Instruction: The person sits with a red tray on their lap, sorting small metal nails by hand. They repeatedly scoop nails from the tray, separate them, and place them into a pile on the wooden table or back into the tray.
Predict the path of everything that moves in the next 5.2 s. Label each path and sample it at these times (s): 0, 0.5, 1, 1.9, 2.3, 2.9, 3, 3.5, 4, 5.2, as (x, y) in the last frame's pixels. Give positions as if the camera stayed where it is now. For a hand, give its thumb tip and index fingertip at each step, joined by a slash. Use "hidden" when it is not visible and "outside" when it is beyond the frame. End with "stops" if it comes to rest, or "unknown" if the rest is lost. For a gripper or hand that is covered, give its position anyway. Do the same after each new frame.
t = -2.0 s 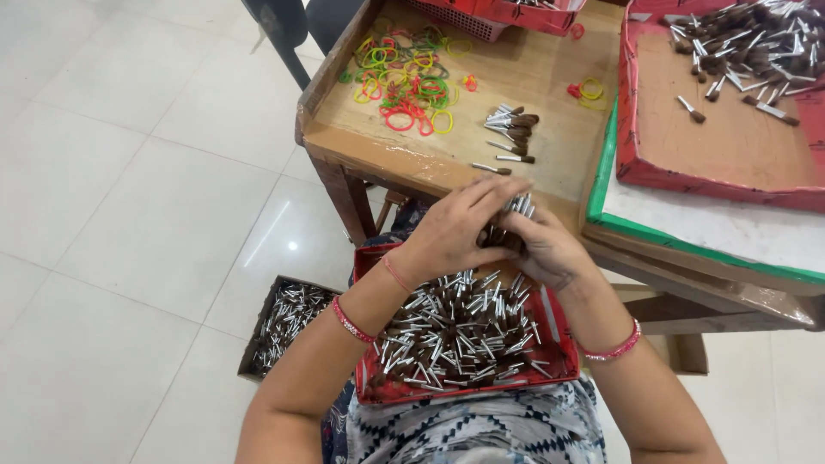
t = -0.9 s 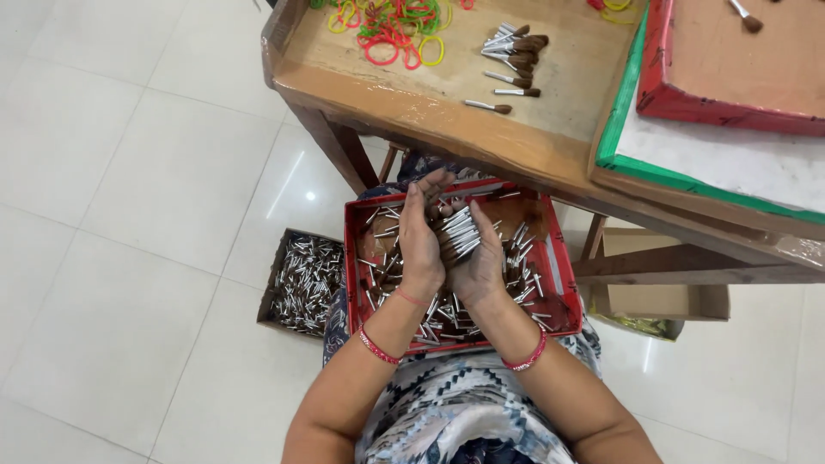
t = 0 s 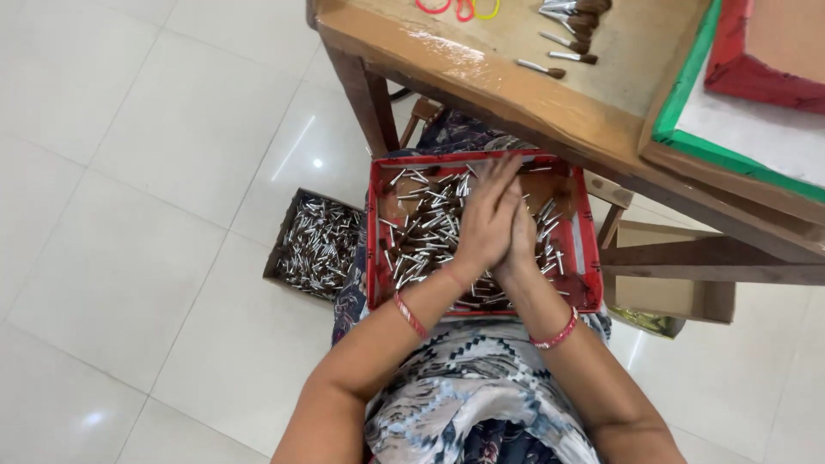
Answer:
left hand: (512, 188)/(515, 158) (513, 181)/(516, 154) (541, 201)/(546, 170) (515, 172)/(514, 145) (525, 185)/(528, 158) (520, 174)/(522, 145) (532, 188)/(535, 159) (537, 196)/(539, 168) (528, 197)/(531, 168) (539, 188)/(537, 158)
right hand: (520, 190)/(495, 171) (532, 192)/(509, 169) (547, 192)/(523, 166) (536, 191)/(512, 173) (532, 189)/(512, 170) (537, 192)/(514, 170) (538, 192)/(516, 168) (535, 192)/(516, 166) (538, 194)/(517, 172) (554, 195)/(532, 172)

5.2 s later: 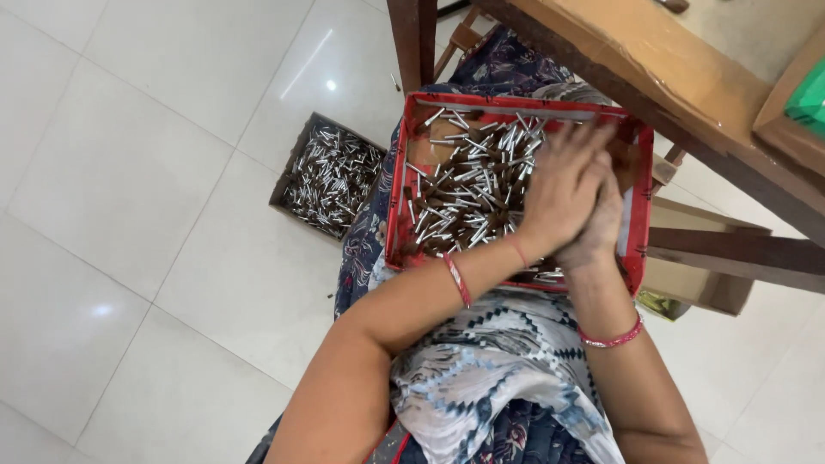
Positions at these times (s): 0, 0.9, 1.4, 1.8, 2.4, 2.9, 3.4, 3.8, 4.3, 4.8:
left hand: (601, 156)/(603, 121) (626, 182)/(633, 150) (620, 183)/(624, 145) (603, 164)/(607, 131) (600, 172)/(609, 139) (597, 175)/(605, 141) (593, 173)/(591, 139) (594, 174)/(597, 141) (601, 183)/(609, 153) (607, 189)/(614, 157)
right hand: (613, 166)/(591, 137) (623, 171)/(596, 141) (620, 172)/(595, 142) (609, 175)/(585, 147) (606, 179)/(577, 148) (601, 181)/(574, 149) (602, 176)/(576, 146) (599, 177)/(573, 149) (596, 176)/(573, 145) (605, 179)/(578, 146)

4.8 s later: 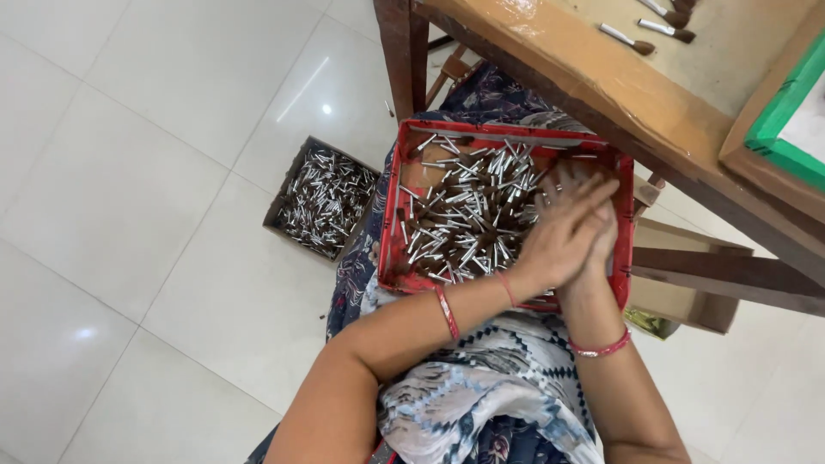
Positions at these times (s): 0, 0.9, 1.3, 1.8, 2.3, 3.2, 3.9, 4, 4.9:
large bundle of small metal-ferruled brush heads: hidden (543, 248) (548, 241) (555, 230) (542, 243) hidden hidden hidden hidden
left hand: (597, 207)/(603, 176) (587, 193)/(591, 160) (593, 205)/(609, 174) (560, 174)/(578, 141) (534, 218)/(570, 168) (562, 191)/(571, 158) (545, 129)/(558, 96) (568, 77)/(589, 33) outside
right hand: (594, 197)/(568, 166) (588, 198)/(562, 169) (592, 197)/(566, 166) (575, 203)/(548, 179) (577, 233)/(540, 200) (563, 196)/(538, 172) (601, 159)/(588, 128) (646, 103)/(660, 59) (646, 40)/outside

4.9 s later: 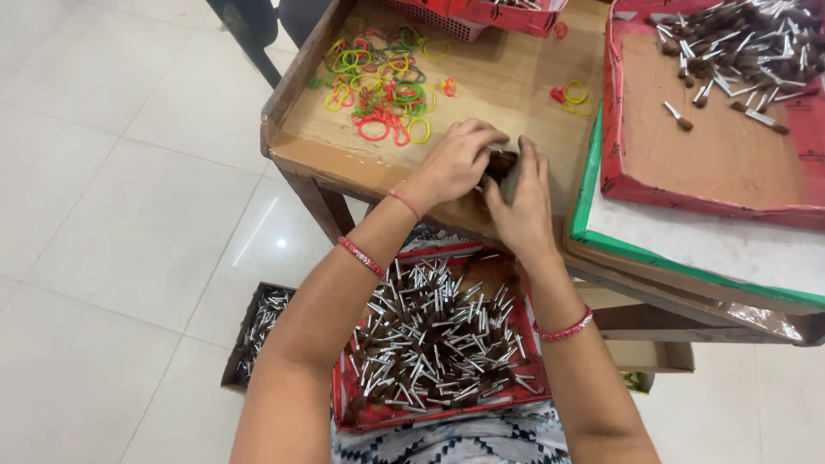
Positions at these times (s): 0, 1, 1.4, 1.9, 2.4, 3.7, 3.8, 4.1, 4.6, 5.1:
small bunch of metal-ferruled brush heads: (499, 165) (473, 176) (469, 182) (469, 179) (481, 152) (460, 300) (457, 301) (466, 303) hidden hidden
left hand: (484, 152)/(500, 140) (389, 151)/(427, 148) (396, 206)/(412, 198) (441, 226)/(444, 209) (410, 236)/(418, 224) (421, 255)/(447, 242) (420, 252)/(447, 242) (450, 263)/(460, 245) (495, 297)/(501, 272) (506, 301)/(507, 272)
right hand: (489, 183)/(527, 136) (469, 214)/(470, 140) (471, 215)/(476, 141) (474, 203)/(473, 150) (487, 169)/(493, 154) (478, 269)/(465, 268) (478, 270)/(459, 269) (487, 275)/(461, 269) (516, 295)/(474, 265) (524, 304)/(490, 270)

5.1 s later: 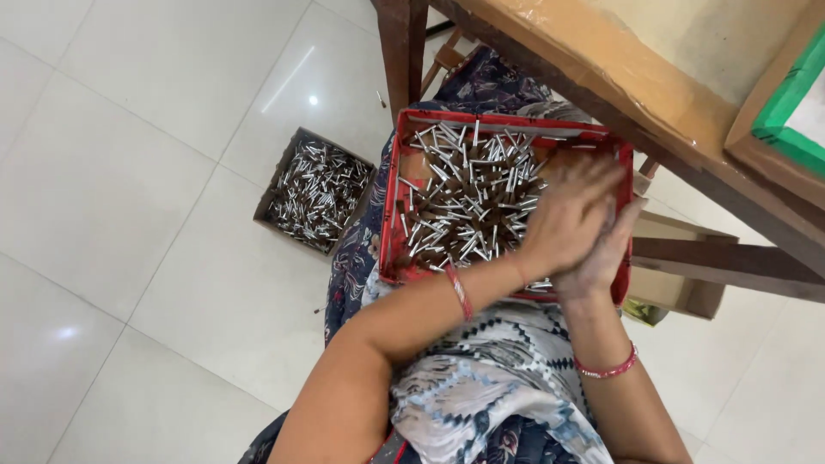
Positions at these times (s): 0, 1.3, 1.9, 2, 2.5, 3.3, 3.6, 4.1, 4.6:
left hand: (611, 203)/(622, 169) (633, 212)/(648, 181) (625, 208)/(637, 175) (621, 202)/(635, 172) (616, 203)/(628, 178) (609, 197)/(621, 164) (608, 204)/(620, 177) (604, 193)/(614, 164) (611, 191)/(623, 161)
right hand: (646, 208)/(601, 162) (667, 217)/(628, 179) (660, 210)/(615, 174) (656, 215)/(611, 171) (648, 209)/(616, 169) (647, 204)/(617, 167) (651, 199)/(605, 164) (637, 193)/(610, 162) (648, 193)/(610, 159)

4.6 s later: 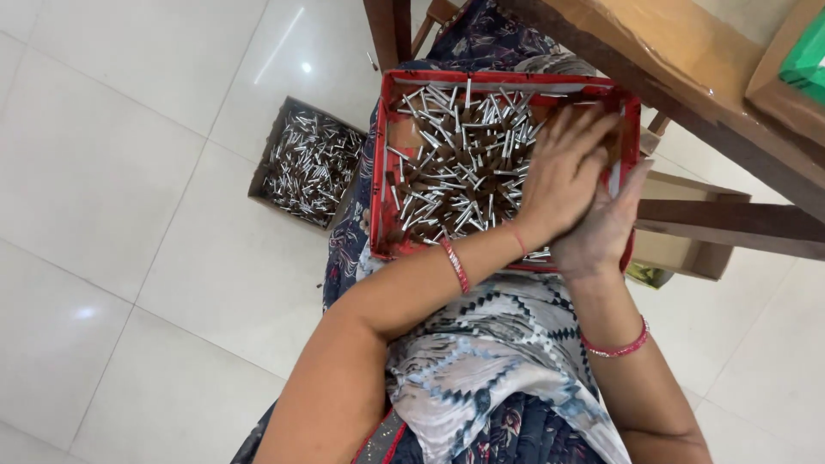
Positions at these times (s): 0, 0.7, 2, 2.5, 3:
left hand: (616, 169)/(628, 136) (624, 176)/(638, 150) (610, 172)/(619, 138) (616, 182)/(628, 152) (604, 166)/(613, 136)
right hand: (655, 169)/(615, 134) (659, 180)/(615, 135) (650, 178)/(603, 134) (655, 179)/(599, 140) (655, 180)/(594, 144)

